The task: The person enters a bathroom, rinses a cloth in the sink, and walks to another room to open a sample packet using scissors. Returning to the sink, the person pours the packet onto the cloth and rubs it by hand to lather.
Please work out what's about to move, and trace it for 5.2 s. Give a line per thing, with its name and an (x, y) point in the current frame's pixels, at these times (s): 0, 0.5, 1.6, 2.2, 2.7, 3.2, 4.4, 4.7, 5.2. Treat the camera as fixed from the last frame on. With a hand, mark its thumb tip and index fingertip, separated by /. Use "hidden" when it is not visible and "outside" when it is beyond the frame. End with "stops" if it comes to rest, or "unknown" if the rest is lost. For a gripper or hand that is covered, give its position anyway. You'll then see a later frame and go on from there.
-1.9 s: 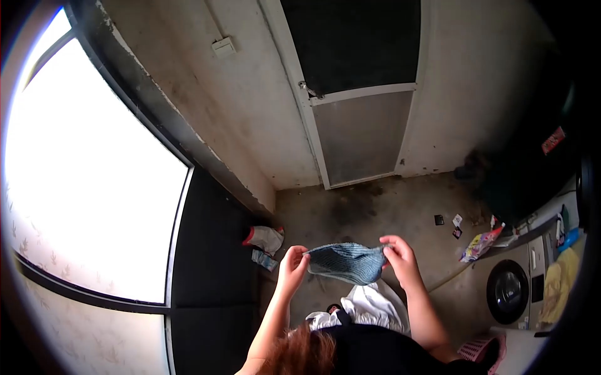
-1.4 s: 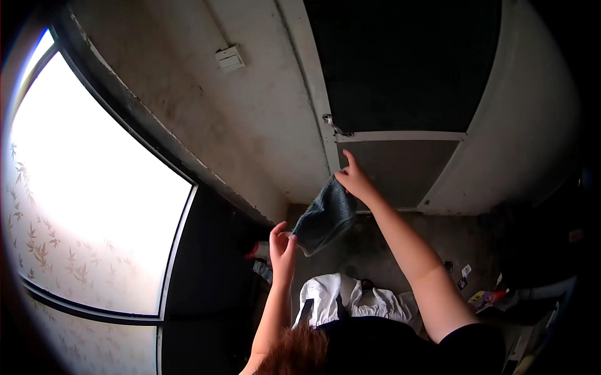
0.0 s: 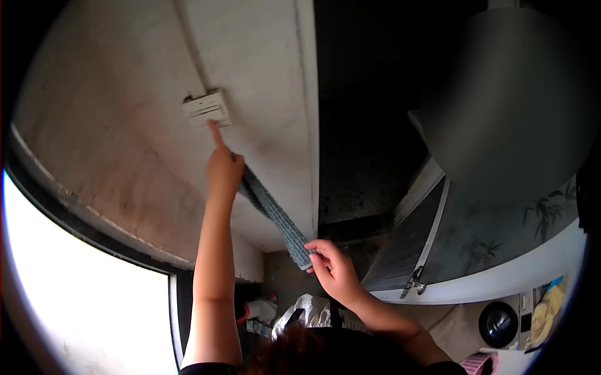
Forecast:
blue-green striped cloth: (276, 216) (361, 238) (381, 152) (369, 122) (365, 106) (406, 118) (430, 149) stops
left hand: (231, 158)/(205, 122) (354, 198)/(355, 185) (362, 103)/(361, 102) (357, 79)/(358, 78) (359, 68)/(362, 67) (416, 73)/(420, 74) (447, 98)/(448, 100) (449, 102)/(448, 104) (450, 121)/(447, 123)
right hand: (312, 257)/(308, 246) (411, 227)/(407, 225) (383, 100)/(382, 97) (394, 76)/(391, 75) (389, 68)/(387, 67) (424, 89)/(423, 89) (456, 132)/(461, 138) (433, 116)/(436, 122) (426, 103)/(429, 109)

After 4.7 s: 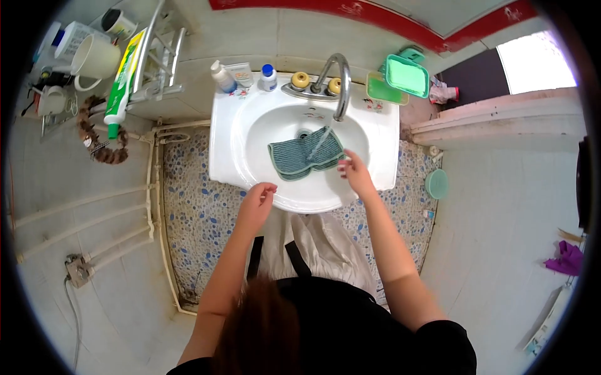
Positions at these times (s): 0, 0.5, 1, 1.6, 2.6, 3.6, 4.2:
left hand: (270, 194)/(274, 189) (321, 132)/(326, 135) (333, 117)/(333, 123) (315, 143)/(327, 143) (306, 130)/(313, 136) (338, 158)/(338, 147) (333, 154)/(325, 152)
right hand: (345, 166)/(344, 150) (362, 194)/(361, 177) (355, 177)/(352, 169) (306, 131)/(306, 132) (320, 138)/(317, 139) (316, 126)/(312, 128) (318, 119)/(324, 133)

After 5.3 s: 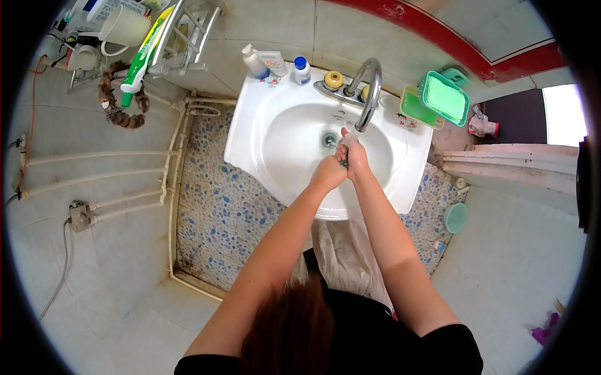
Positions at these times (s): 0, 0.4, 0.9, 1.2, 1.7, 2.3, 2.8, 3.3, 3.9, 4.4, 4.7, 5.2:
blue-green striped cloth: (345, 160) (321, 161) (330, 153) (307, 157) (297, 165) (298, 165) (299, 166) (299, 164) (322, 167) (318, 162) (322, 170) (328, 165)
small round drain stopper: (389, 102) (389, 102) (388, 102) (357, 134) (325, 139) (321, 138) (324, 138) (331, 139) stops
left hand: (349, 166)/(341, 168) (335, 171)/(332, 170) (339, 155)/(339, 151) (315, 170)/(311, 163) (296, 173)/(289, 160) (296, 173)/(289, 158) (297, 175)/(291, 159) (302, 174)/(294, 159) (312, 160)/(318, 163) (308, 157)/(314, 158) (321, 170)/(326, 166) (312, 166)/(314, 161)
right hand: (344, 133)/(338, 142) (364, 134)/(368, 128) (385, 107)/(389, 101) (355, 137)/(357, 135) (328, 139)/(328, 138) (327, 138)/(326, 137) (330, 139)/(329, 137) (319, 169)/(319, 161) (336, 176)/(342, 172) (336, 172)/(342, 164) (326, 176)/(330, 168) (357, 165)/(355, 161)

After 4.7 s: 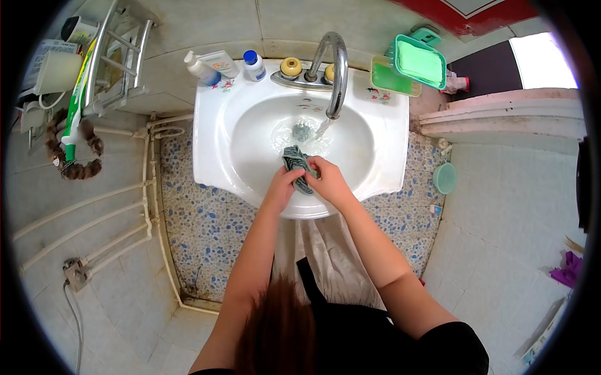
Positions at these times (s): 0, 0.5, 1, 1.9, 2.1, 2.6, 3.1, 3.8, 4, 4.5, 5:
blue-green striped cloth: (300, 168) (305, 161) (308, 156) (314, 167) (308, 177) (316, 156) (315, 146) (308, 137) (307, 139) (305, 139) (304, 144)
left hand: (299, 169)/(303, 162) (288, 166)/(289, 160) (284, 159)/(286, 153) (312, 189)/(313, 167) (306, 195)/(306, 180) (276, 157)/(272, 152) (273, 174)/(275, 171) (303, 149)/(297, 131) (302, 147)/(298, 129) (303, 164)/(293, 149) (280, 181)/(272, 174)
right hand: (306, 174)/(308, 164) (337, 155)/(333, 151) (339, 155)/(340, 151) (306, 182)/(305, 179) (322, 180)/(320, 178) (362, 156)/(358, 148) (354, 172)/(347, 169) (308, 149)/(311, 131) (306, 147)/(309, 130) (322, 145)/(319, 137) (337, 88)/(342, 66)

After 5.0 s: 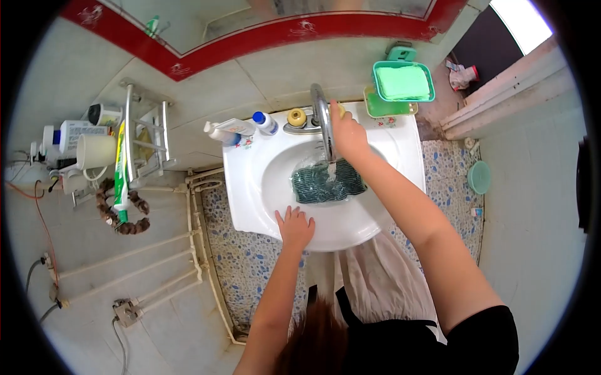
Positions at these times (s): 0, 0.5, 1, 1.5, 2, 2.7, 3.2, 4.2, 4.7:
blue-green striped cloth: (327, 182) (327, 182) (323, 185) (317, 189) (317, 182) (318, 180) (325, 181) (327, 175) (332, 183)
left hand: (310, 220)/(303, 214) (306, 221)/(303, 215) (308, 214)/(302, 209) (307, 187)/(319, 176) (319, 175)/(329, 169) (293, 175)/(295, 177) (327, 196)/(316, 181) (309, 181)/(322, 177) (314, 185)/(319, 185)
right hand: (340, 127)/(339, 105) (335, 124)/(342, 113) (321, 201)/(324, 194) (309, 192)/(317, 183) (317, 164)/(316, 170) (335, 187)/(334, 177) (332, 194)/(331, 181) (314, 167)/(320, 175) (333, 166)/(333, 169)

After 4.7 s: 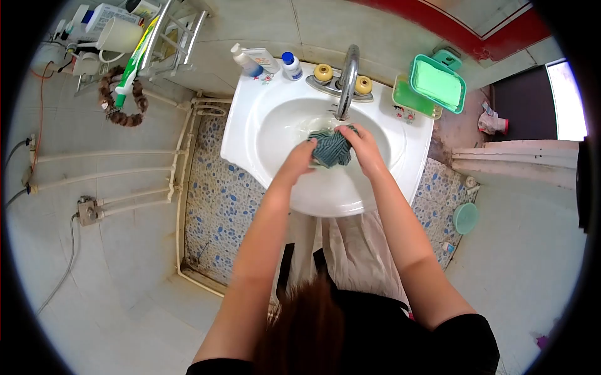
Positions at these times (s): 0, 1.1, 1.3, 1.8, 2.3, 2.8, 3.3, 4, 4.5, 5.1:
blue-green striped cloth: (332, 147) (316, 160) (309, 160) (265, 158) (246, 144) stops
stack of white sample packets: hidden hidden hidden hidden hidden (155, 81) (161, 92) (188, 118) (220, 123) (224, 118)
gold sample packet: hidden hidden hidden hidden hidden hidden (161, 82) (191, 121) (225, 128) (267, 145)
left hand: (315, 140)/(319, 144) (305, 163)/(293, 154) (273, 165)/(268, 156) (209, 146)/(206, 136) (164, 87)/(173, 87) (159, 80)/(165, 86) (162, 105)/(168, 105) (180, 138)/(197, 122) (210, 139)/(226, 122) (218, 140)/(230, 117)
right hand: (340, 129)/(338, 133) (346, 178)/(346, 166) (357, 163)/(354, 151) (293, 150)/(296, 139) (226, 128)/(232, 118) (177, 100)/(184, 94) (168, 77)/(177, 86) (193, 126)/(201, 124) (236, 135)/(246, 128) (286, 118)/(281, 120)

